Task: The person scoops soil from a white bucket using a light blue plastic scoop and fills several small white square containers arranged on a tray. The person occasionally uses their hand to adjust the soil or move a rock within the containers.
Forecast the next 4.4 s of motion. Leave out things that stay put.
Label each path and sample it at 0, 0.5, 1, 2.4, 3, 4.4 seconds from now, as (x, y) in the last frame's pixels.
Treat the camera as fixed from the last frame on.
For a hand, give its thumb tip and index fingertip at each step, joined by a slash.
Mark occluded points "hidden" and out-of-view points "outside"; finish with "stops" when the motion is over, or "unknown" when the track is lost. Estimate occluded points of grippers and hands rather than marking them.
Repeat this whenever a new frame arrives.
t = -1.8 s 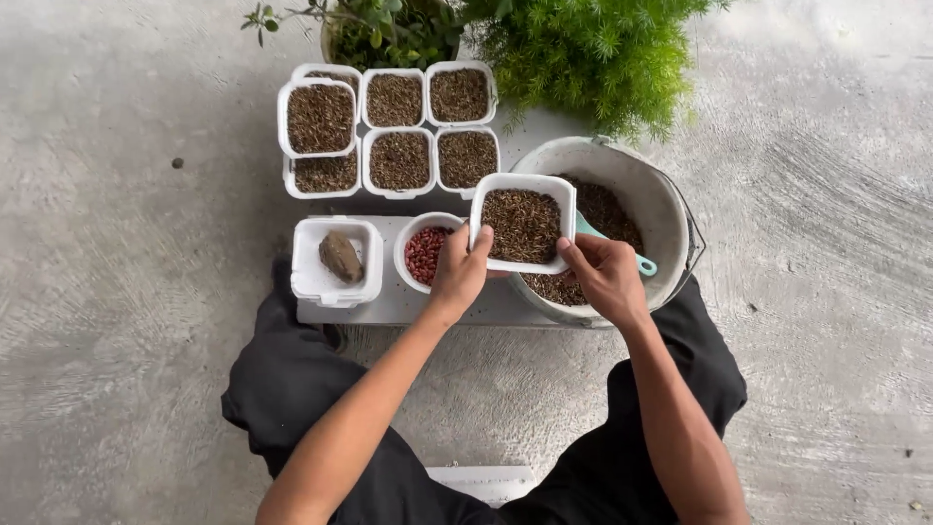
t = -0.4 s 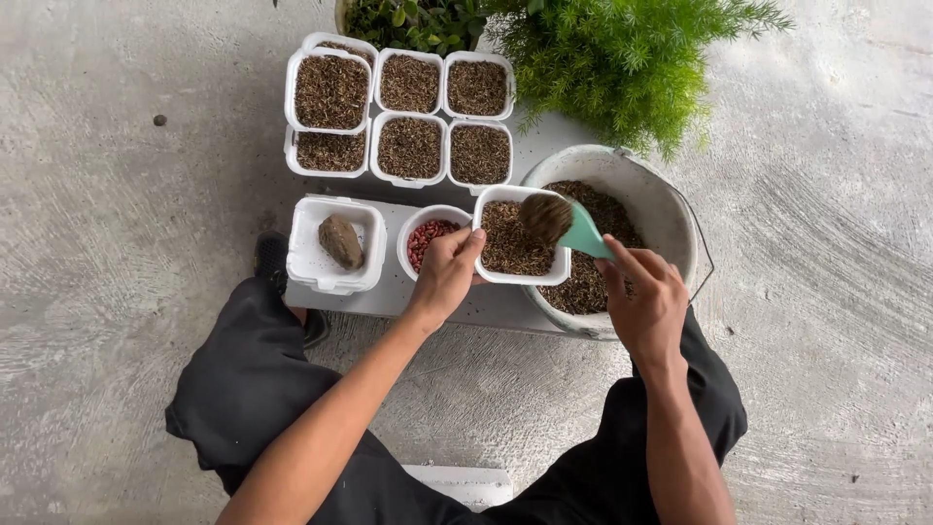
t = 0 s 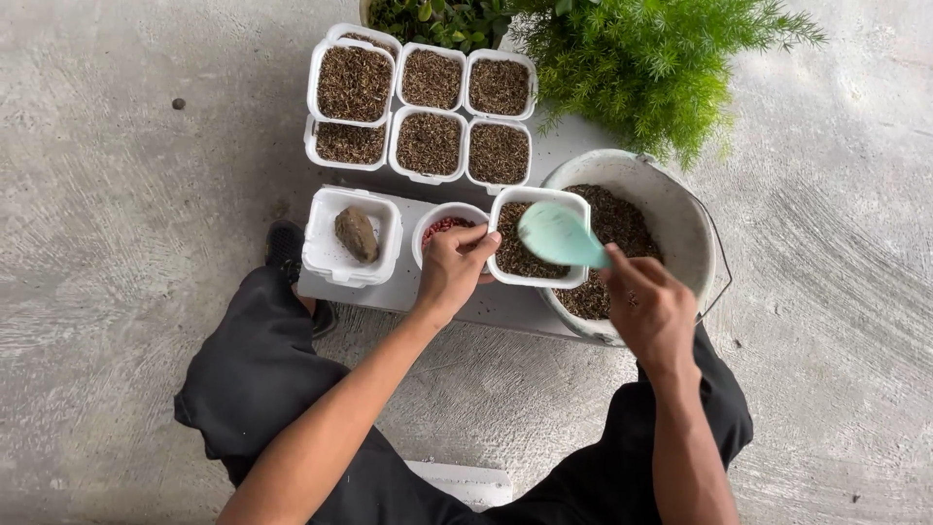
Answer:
light blue plastic scoop: (571, 241) (562, 249) (673, 242) (676, 256) (663, 247) (572, 244)
left hand: (497, 236)/(488, 224) (499, 235)/(492, 224) (491, 238)/(486, 230) (479, 239)/(482, 227) (490, 237)/(490, 224) (502, 245)/(503, 228)
right hand: (607, 272)/(603, 252) (602, 268)/(597, 252) (682, 255)/(692, 269) (689, 266)/(689, 256) (680, 262)/(678, 252) (599, 256)/(593, 250)

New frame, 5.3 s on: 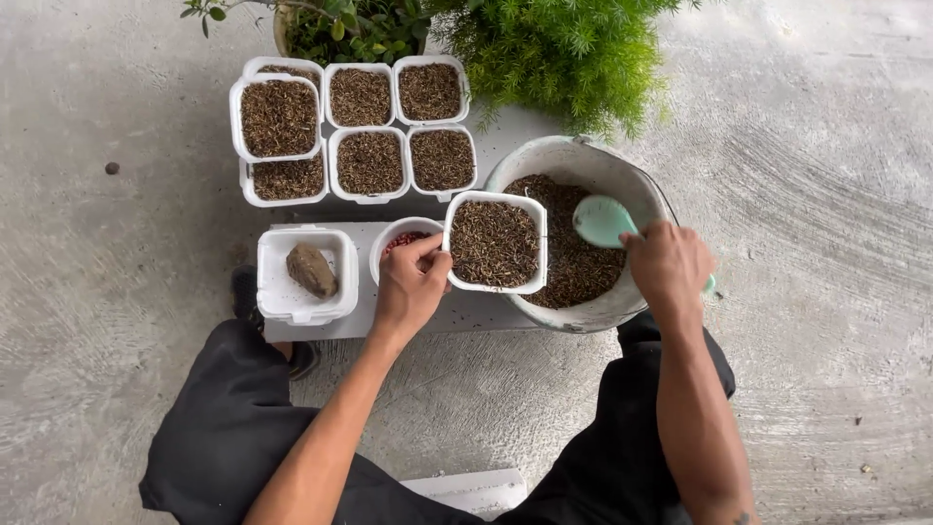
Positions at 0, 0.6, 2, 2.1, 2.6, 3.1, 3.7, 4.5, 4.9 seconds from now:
light blue plastic scoop: (618, 230) (552, 246) (637, 222) (632, 230) (623, 242) (576, 229) (539, 236) (591, 215) (554, 230)
right hand: (628, 242)/(637, 251) (568, 253)/(568, 253) (653, 232)/(649, 226) (647, 237)/(645, 229) (646, 248)/(645, 239) (588, 240)/(591, 226) (553, 248)/(547, 240) (603, 220)/(606, 219) (568, 233)/(565, 233)

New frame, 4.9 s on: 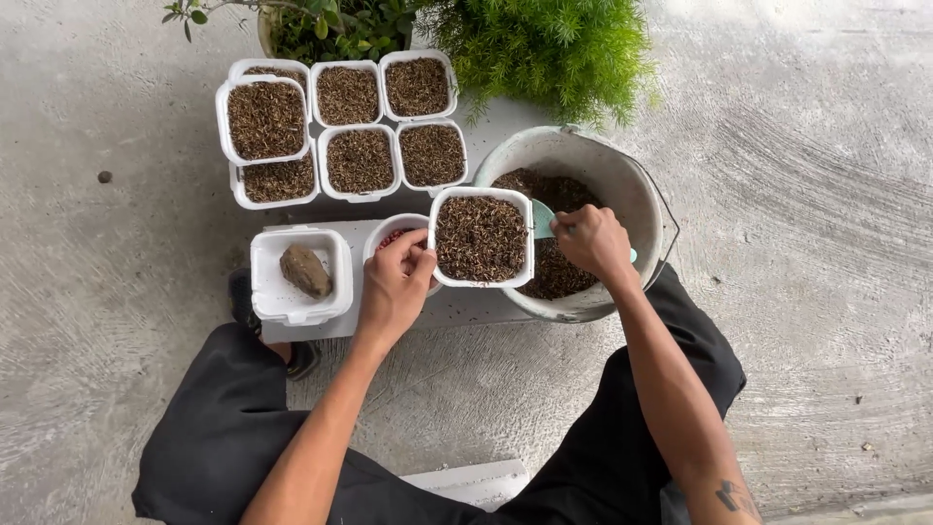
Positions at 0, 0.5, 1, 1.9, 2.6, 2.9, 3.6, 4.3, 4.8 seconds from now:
light blue plastic scoop: (544, 220) (590, 225) (592, 223) (527, 235) (529, 225) (494, 235) (516, 252) (525, 247) (547, 237)
right hand: (558, 223)/(555, 223) (607, 234)/(604, 224) (613, 232)/(612, 220) (546, 247)/(549, 222) (556, 262)/(556, 234) (535, 261)/(530, 247) (559, 275)/(551, 263) (577, 265)/(571, 249) (581, 269)/(578, 253)

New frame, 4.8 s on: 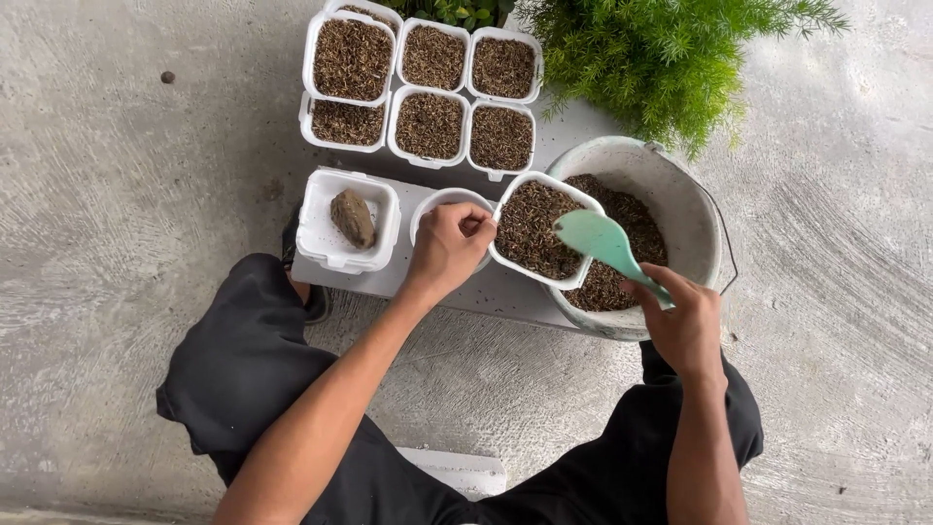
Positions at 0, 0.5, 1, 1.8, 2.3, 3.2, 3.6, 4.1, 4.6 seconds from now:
light blue plastic scoop: (608, 245) (641, 251) (628, 241) (617, 252) (654, 252) (655, 234) (600, 227) (610, 228) (645, 227)
right hand: (634, 283)/(636, 268) (646, 281)/(644, 270) (651, 282)/(645, 268) (641, 284)/(634, 283) (649, 285)/(645, 272) (669, 253)/(667, 260) (608, 243)/(604, 260) (624, 245)/(619, 264) (656, 248)/(651, 246)

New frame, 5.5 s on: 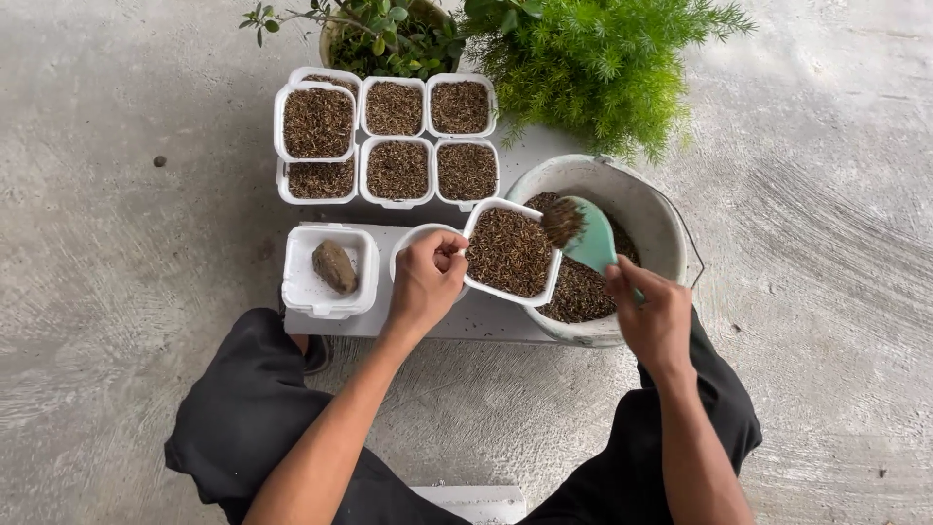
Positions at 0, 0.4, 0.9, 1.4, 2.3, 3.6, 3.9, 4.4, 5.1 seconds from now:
light blue plastic scoop: (595, 245) (550, 255) (550, 246) (540, 228) (520, 263) (530, 267) (534, 269) (562, 279) (576, 242)
right hand: (613, 270)/(612, 258) (585, 276)/(580, 258) (573, 263)/(568, 251) (556, 242)/(560, 227) (542, 282)/(541, 263) (558, 282)/(558, 257) (561, 282)/(558, 260) (590, 288)/(582, 262) (600, 259)/(594, 236)

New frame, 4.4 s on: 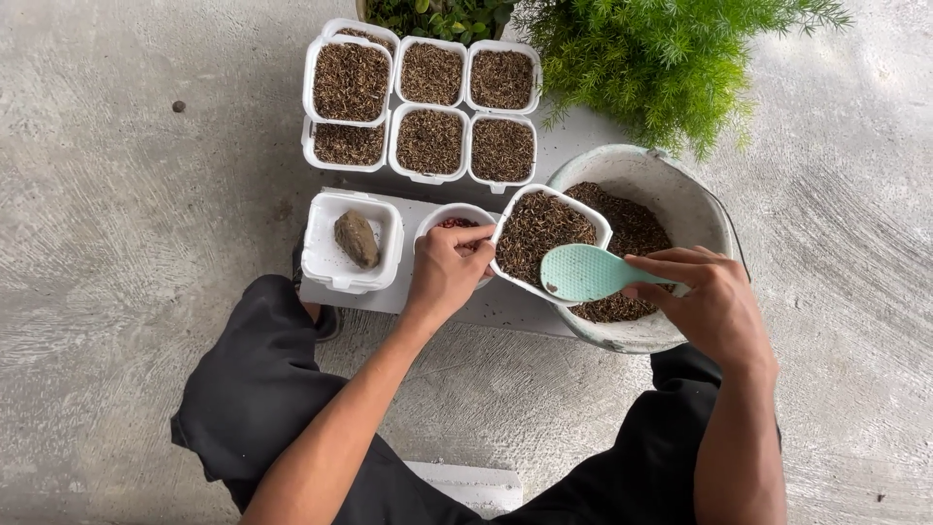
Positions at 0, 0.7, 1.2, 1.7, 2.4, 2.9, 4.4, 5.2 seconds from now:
light blue plastic scoop: (602, 274) (620, 236) (564, 246) (552, 260) (601, 212) (557, 228) (587, 227) (563, 251)
right hand: (631, 287)/(627, 259) (644, 257)/(641, 231) (590, 263)/(585, 239) (580, 271)/(574, 251) (622, 239)/(626, 214) (590, 250)/(587, 229) (612, 261)/(616, 239) (617, 260)/(608, 255)

